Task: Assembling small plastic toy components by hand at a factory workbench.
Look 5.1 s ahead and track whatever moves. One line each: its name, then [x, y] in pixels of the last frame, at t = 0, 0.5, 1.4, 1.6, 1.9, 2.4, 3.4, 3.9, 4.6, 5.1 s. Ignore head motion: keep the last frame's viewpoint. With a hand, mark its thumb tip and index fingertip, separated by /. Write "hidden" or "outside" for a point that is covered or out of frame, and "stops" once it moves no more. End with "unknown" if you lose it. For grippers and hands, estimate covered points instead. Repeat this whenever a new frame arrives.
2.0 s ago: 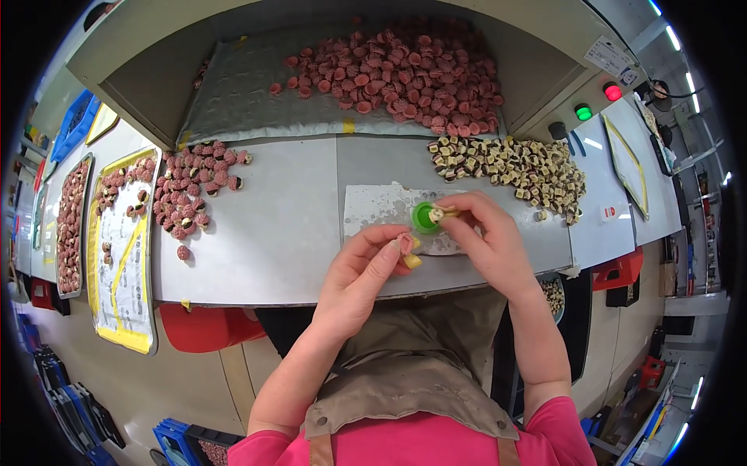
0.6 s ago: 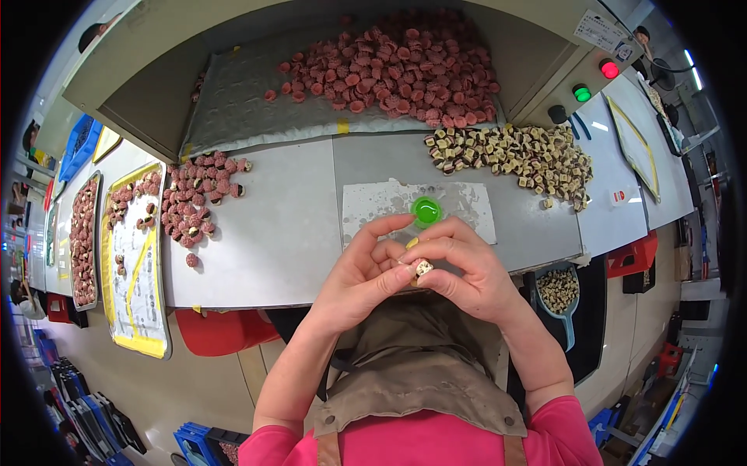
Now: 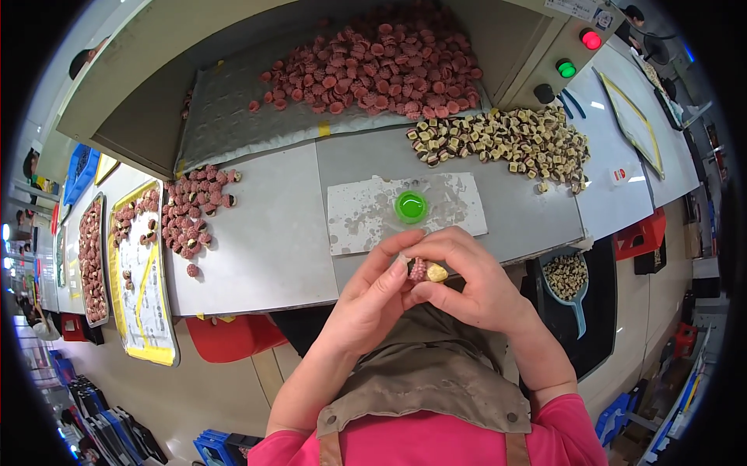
pink toy cap: [418, 270] [294, 270] [130, 259] stops
pink toy cap: hidden hidden hidden hidden [349, 234] [394, 249] [394, 244] [393, 241] [395, 245] [408, 266]
cream and brown toy body: hidden hidden [518, 196] [516, 199] [518, 204] [511, 201] [411, 207] [410, 205] [393, 243] [407, 265]
left hand: [400, 262]/[415, 232] [295, 263]/[292, 233] [341, 118]/[331, 107] [318, 125]/[315, 115] [365, 239]/[364, 214] [394, 256]/[394, 226] [374, 256]/[379, 229] [372, 249]/[377, 226] [378, 258]/[377, 234] [389, 263]/[391, 222]
right hand: [422, 288]/[415, 259] [458, 259]/[450, 237] [514, 203]/[519, 188] [513, 213]/[520, 194] [518, 218]/[524, 197] [509, 207]/[512, 193] [427, 211]/[419, 198] [425, 214]/[417, 200] [400, 256]/[397, 236] [399, 285]/[394, 252]

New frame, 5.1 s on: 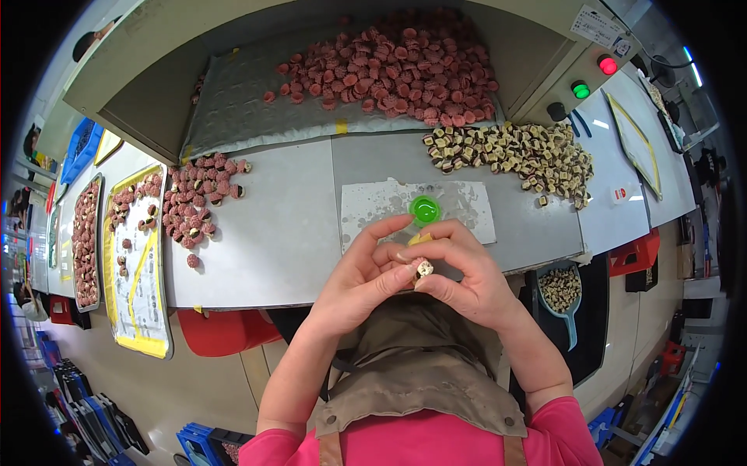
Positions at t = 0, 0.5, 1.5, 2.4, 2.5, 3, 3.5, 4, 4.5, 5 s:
pink toy cap: [416, 269] [414, 275] hidden [131, 250] stops
pink toy cap: hidden hidden hidden hidden hidden [314, 177] [414, 247] [394, 244] [399, 241] [400, 242]
cream and brown toy body: hidden hidden hidden [508, 214] [509, 216] [512, 221] [514, 222] [511, 226] [428, 210] [425, 205]
left hand: [409, 265]/[409, 224] [413, 270]/[422, 228] [369, 271]/[372, 241] [386, 110]/[380, 93] [394, 106]/[385, 91] [318, 178]/[317, 161] [408, 254]/[411, 233] [381, 250]/[392, 228] [391, 250]/[395, 226] [390, 244]/[398, 225]
right hand: [417, 287]/[413, 254] [418, 294]/[418, 263] [449, 283]/[443, 254] [516, 223]/[514, 208] [515, 224]/[513, 208] [518, 231]/[518, 215] [518, 232]/[521, 217] [520, 233]/[518, 220] [441, 216]/[438, 202] [437, 211]/[434, 198]

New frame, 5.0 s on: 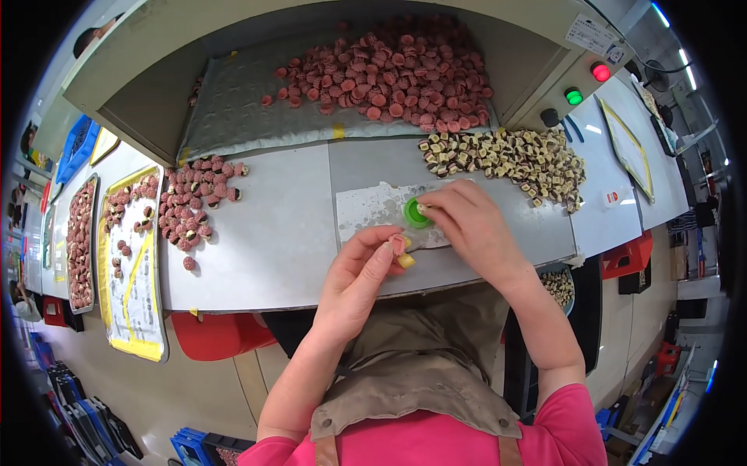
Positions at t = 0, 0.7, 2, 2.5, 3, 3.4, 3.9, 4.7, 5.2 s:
pink toy cap: [397, 245] [396, 241] [428, 271] [423, 265] hidden hidden hidden hidden hidden
cream and brown toy body: [421, 209] [405, 242] hidden [417, 263] hidden hidden hidden hidden hidden
cream and brown toy body: hidden hidden hidden hidden hidden [494, 171] [501, 185] [511, 206] [501, 208]
left hand: [387, 247]/[395, 228] [388, 248]/[396, 230] [419, 261]/[424, 233] [410, 251]/[418, 229] [158, 247]/[158, 237] [156, 210]/[153, 195] [380, 119]/[370, 105] [376, 224]/[380, 211] [371, 230]/[379, 212]
right hand: [433, 214]/[430, 202] [413, 253]/[412, 237] [423, 287]/[424, 257] [434, 272]/[426, 252] [521, 216]/[519, 198] [505, 183]/[508, 170] [517, 208]/[517, 201] [514, 214]/[516, 199] [511, 216]/[510, 202]

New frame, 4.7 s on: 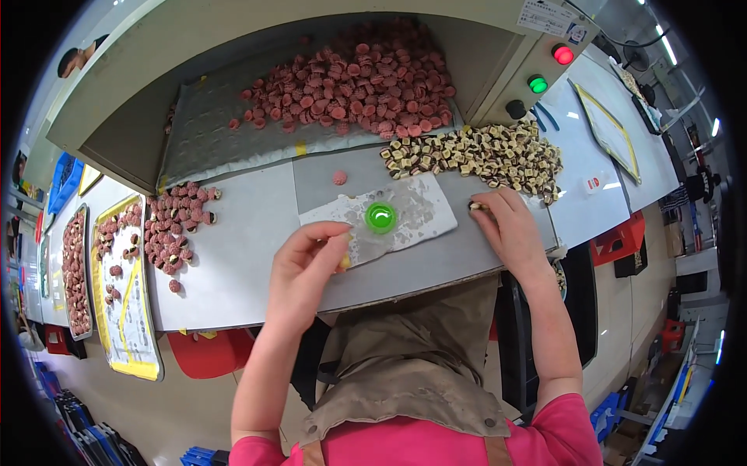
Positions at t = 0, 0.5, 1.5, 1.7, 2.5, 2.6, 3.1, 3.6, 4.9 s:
pink toy cap: hidden hidden hidden hidden [350, 252] [348, 253] [349, 251] [361, 261] [383, 274]
cream and brown toy body: [475, 206] [464, 209] [466, 206] [436, 209] [372, 218] [371, 218] [354, 253] [368, 260] [378, 271]
left hand: [331, 239]/[336, 226] [328, 245]/[333, 228] [382, 275]/[387, 260] [372, 269]/[380, 254] [335, 258]/[345, 237] [335, 258]/[345, 238] [336, 257]/[350, 241] [350, 264]/[355, 243] [367, 261]/[378, 237]
right hand: [480, 213]/[480, 199] [475, 217]/[473, 202] [472, 212]/[472, 201] [446, 216]/[444, 202] [385, 222]/[379, 211] [385, 222]/[379, 211] [369, 260]/[362, 244] [370, 273]/[375, 253] [388, 286]/[386, 262]

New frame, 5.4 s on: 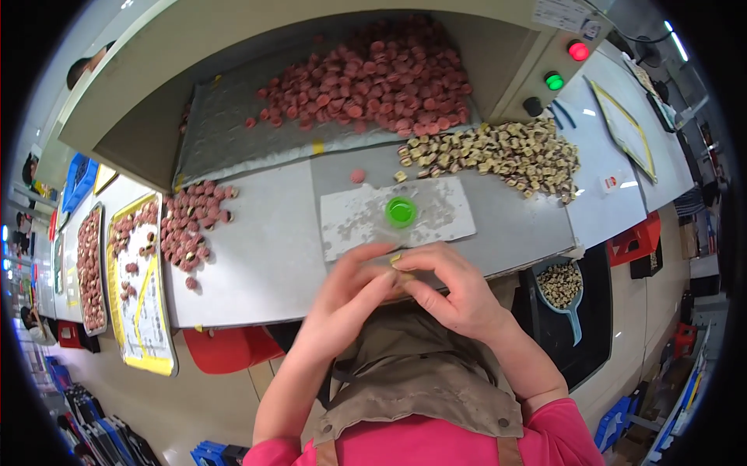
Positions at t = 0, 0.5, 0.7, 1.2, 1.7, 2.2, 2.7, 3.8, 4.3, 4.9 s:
pink toy cap: [357, 176] [357, 176] [357, 176] [376, 211] [400, 255] [392, 251] [387, 246] [400, 253] [406, 266] [404, 261]
cream and brown toy body: hidden [482, 171] [484, 174] [497, 203] [490, 202] [405, 216] [398, 210] [404, 254] [412, 265] [397, 260]
left hand: [371, 279]/[368, 246] [131, 284]/[122, 271] [247, 207]/[241, 187] [341, 171]/[339, 157] [392, 261]/[397, 240] [376, 256]/[386, 233] [373, 252]/[381, 231] [385, 255]/[389, 229] [395, 265]/[397, 228] [388, 248]/[400, 226]
right hand: [419, 278]/[413, 258] [493, 180]/[495, 165] [490, 184]/[494, 171] [509, 210]/[505, 199] [499, 208]/[497, 197] [420, 222]/[410, 207] [414, 217]/[403, 202] [404, 269]/[406, 243] [403, 287]/[400, 258] [410, 277]/[407, 250]

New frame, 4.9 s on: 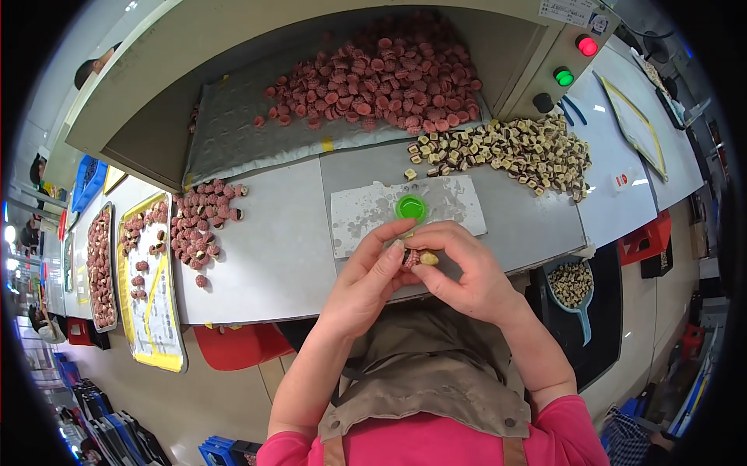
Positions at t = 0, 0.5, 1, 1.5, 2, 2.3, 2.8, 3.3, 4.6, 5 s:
pink toy cap: hidden hidden hidden hidden [391, 237] [391, 245] [376, 242] [378, 235] [382, 247] [401, 258]
cream and brown toy body: hidden hidden hidden hidden [500, 192] [486, 188] [456, 190] [404, 209] [391, 247] [409, 256]
left hand: [396, 244]/[408, 222] [320, 271]/[319, 248] [185, 230]/[180, 217] [369, 133]/[364, 119] [382, 234]/[390, 219] [381, 247]/[391, 229] [361, 244]/[376, 224] [371, 244]/[377, 221] [380, 256]/[380, 237] [392, 258]/[391, 231]
right hand: [417, 273]/[414, 246] [442, 257]/[431, 240] [479, 172]/[474, 160] [487, 179]/[488, 166] [502, 201]/[503, 187] [492, 195]/[491, 181] [467, 199]/[460, 182] [415, 213]/[407, 201] [399, 256]/[394, 238] [407, 272]/[408, 242]

